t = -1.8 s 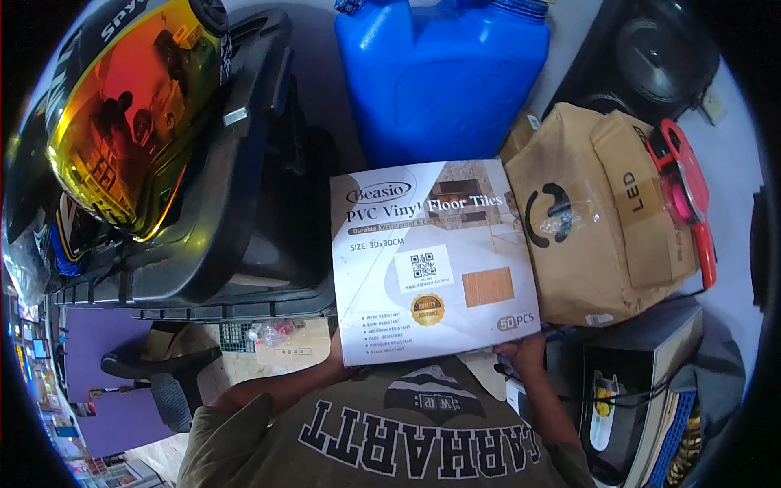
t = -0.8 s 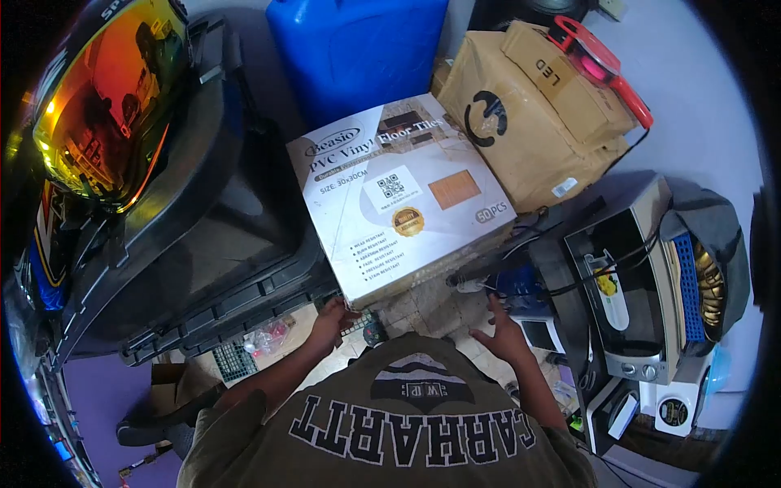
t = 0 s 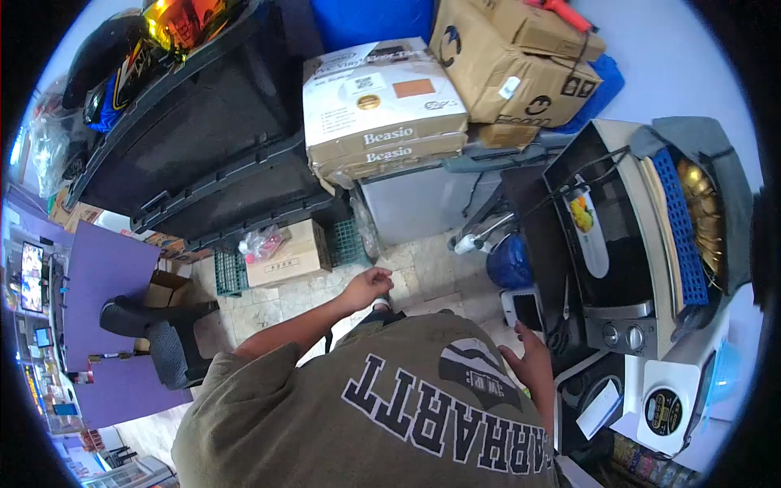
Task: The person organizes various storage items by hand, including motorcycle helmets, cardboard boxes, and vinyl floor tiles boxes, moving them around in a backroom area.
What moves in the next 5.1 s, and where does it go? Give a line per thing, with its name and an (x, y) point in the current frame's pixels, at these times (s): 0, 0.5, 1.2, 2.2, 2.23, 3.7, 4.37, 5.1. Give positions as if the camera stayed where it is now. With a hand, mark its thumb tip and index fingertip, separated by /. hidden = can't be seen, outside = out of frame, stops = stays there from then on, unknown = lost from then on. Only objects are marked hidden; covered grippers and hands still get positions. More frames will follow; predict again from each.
left hand: (389, 283)/(386, 272) (336, 235)/(337, 229) (320, 187)/(320, 182) (336, 190)/(337, 188) (335, 191)/(337, 187) (324, 180)/(309, 175) (273, 160)/(267, 160) (354, 109)/(351, 95)
right hand: (500, 351)/(519, 324) (495, 348)/(510, 319) (417, 296)/(424, 275) (332, 278)/(343, 254) (331, 277)/(343, 253) (338, 284)/(360, 269) (401, 195)/(422, 172) (577, 32)/(597, 23)

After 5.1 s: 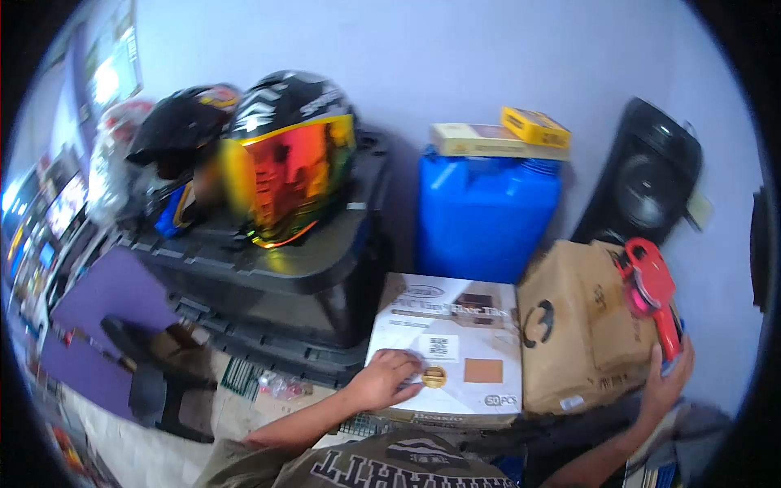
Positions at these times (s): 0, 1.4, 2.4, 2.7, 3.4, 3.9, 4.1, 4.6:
red price label gun: (650, 290) (338, 384) (128, 389) (98, 352) (77, 279) (84, 185) (109, 172) (131, 169)
left hand: (417, 388)/(420, 369) (235, 446)/(266, 414) (103, 397)/(109, 386) (79, 384)/(82, 358) (84, 292)/(83, 285) (85, 193)/(85, 193) (103, 184)/(104, 181) (121, 184)/(124, 178)
right hand: (663, 350)/(687, 336) (337, 447)/(355, 435) (143, 429)/(135, 393) (106, 400)/(109, 369) (131, 343)/(129, 318) (190, 350)/(198, 336) (177, 344)/(187, 334) (182, 352)/(193, 345)

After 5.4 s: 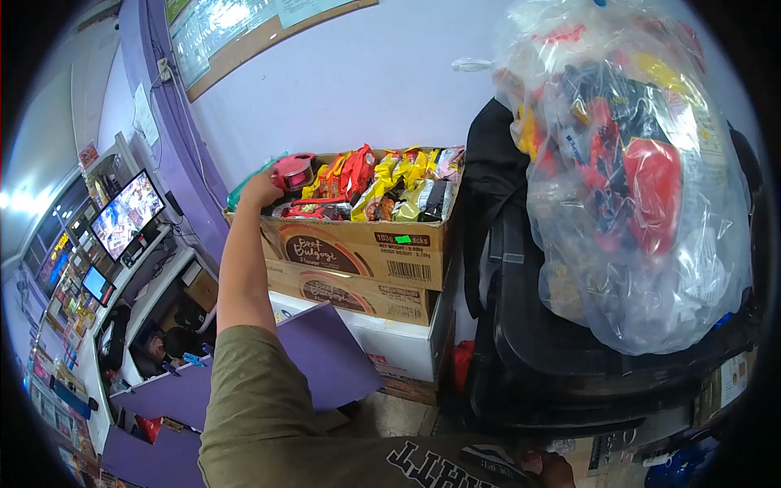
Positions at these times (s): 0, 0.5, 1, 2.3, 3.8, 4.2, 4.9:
left hand: (279, 192)/(276, 168) (286, 190)/(274, 174) (425, 357)/(418, 331) unknown
right hand: (525, 472)/(533, 452) outside/(540, 478) outside unknown

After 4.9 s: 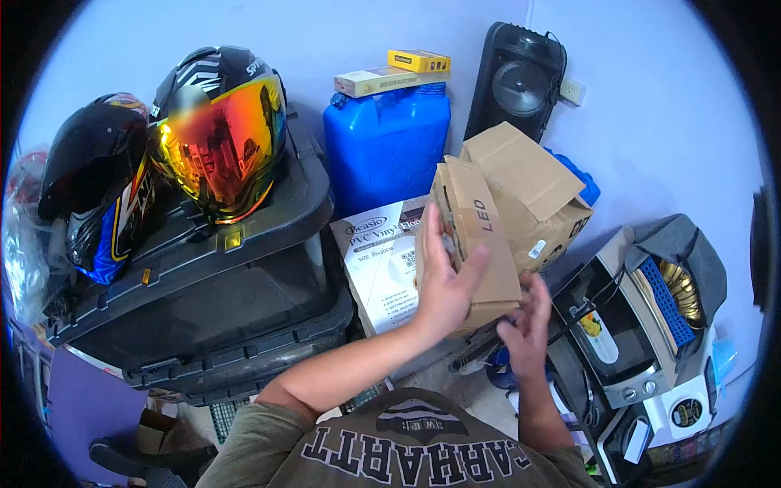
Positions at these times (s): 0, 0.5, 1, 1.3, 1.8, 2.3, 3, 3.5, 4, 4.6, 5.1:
small brown LED box: (476, 244) (470, 245) (461, 243) (455, 239) (448, 238) (450, 239) (451, 239) (448, 237) (452, 238) (573, 304) (605, 288)
large brown cardboard box: (527, 195) (527, 195) (527, 195) (527, 195) (527, 195) (527, 195) (527, 195) (527, 195) (527, 195) (524, 204) (524, 211)
left hand: (480, 249)/(435, 210) (440, 218)/(422, 182) (433, 183)/(421, 156) (426, 183)/(427, 171) (428, 200)/(427, 187) (436, 224)/(427, 198) (438, 217)/(431, 196) (385, 248)/(366, 224) (391, 279)/(377, 247) (561, 235)/(571, 223) (544, 225)/(547, 207)
right hand: (487, 324)/(522, 280) (503, 277)/(524, 230) (520, 265)/(525, 209) (524, 265)/(523, 213) (496, 241)/(501, 209) (484, 231)/(493, 220) (454, 237)/(451, 173) (456, 227)/(454, 169) (485, 272)/(492, 200) (593, 338)/(614, 286) (619, 317)/(637, 272)

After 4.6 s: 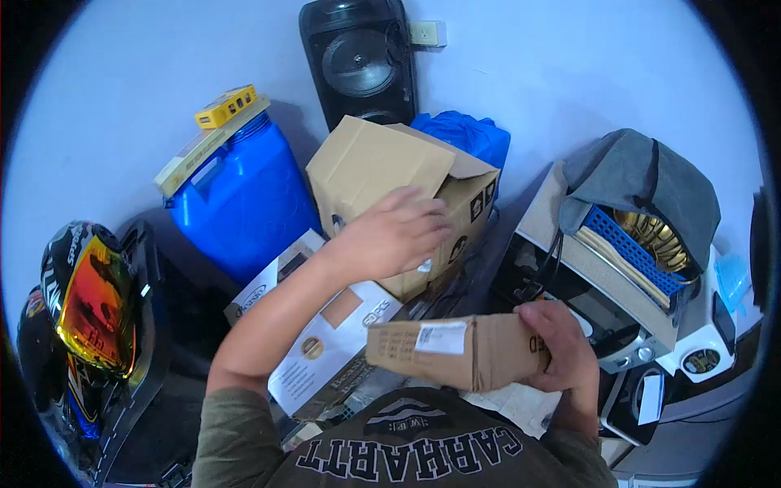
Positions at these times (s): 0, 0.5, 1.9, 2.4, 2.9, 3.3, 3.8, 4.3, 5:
small brown LED box: (461, 351) (521, 292) (587, 343) (579, 177) (391, 146) (443, 124) (460, 116) (452, 126) (406, 156)
large brown cardboard box: (403, 201) (413, 204) (398, 214) (393, 216) (393, 222) (393, 222) (393, 222) (393, 222) (390, 203)
small white light bulb box: hidden hidden (345, 188) (345, 188) (345, 188) (363, 181) (343, 170) stops
left hand: (424, 256)/(437, 230) (391, 256)/(387, 230) (474, 300)/(501, 266) (462, 312)/(481, 280) (401, 241)/(412, 222) (355, 188)/(356, 180) (393, 202)/(389, 197) (383, 203)/(379, 202) (328, 132)/(340, 118)
right hand: (515, 374)/(523, 310) (553, 333)/(565, 266) (666, 260)/(627, 280) (662, 282)/(671, 252) (470, 204)/(501, 153) (478, 197)/(537, 159) (479, 197)/(543, 163) (478, 199)/(532, 162) (474, 190)/(473, 156)

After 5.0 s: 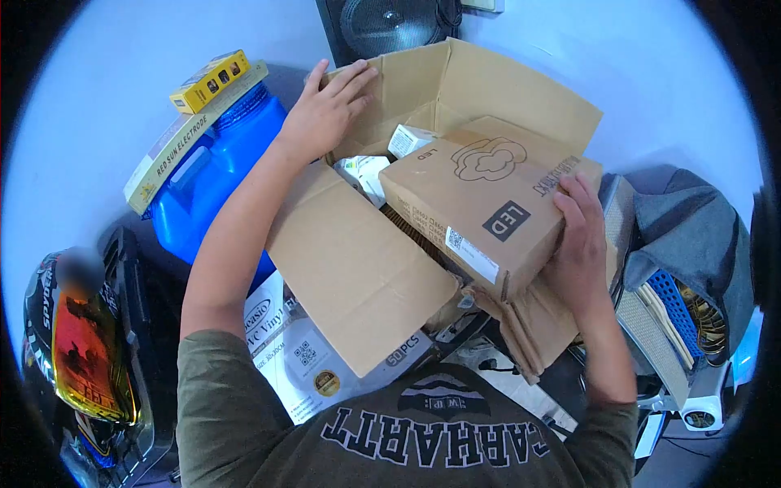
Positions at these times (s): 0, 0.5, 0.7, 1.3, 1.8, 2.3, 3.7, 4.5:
small brown LED box: (488, 201) (453, 149) (485, 117) (482, 136) (479, 152) (464, 166) (458, 179) (458, 179)
large brown cardboard box: (427, 213) (436, 221) (436, 221) (436, 221) (436, 221) (436, 221) (449, 205) (419, 198)
small white light bulb box: (362, 176) (362, 176) (379, 172) (381, 150) (382, 164) (361, 181) hidden hidden
left hand: (349, 116)/(366, 97) (345, 148)/(359, 127) (365, 188)/(383, 142) (382, 157)/(377, 116) (385, 172)/(382, 142) (361, 169)/(369, 151) (338, 77)/(343, 53) (220, 185)/(242, 155)
right hand: (546, 228)/(563, 194) (523, 188)/(552, 146) (527, 179)/(571, 140) unknown

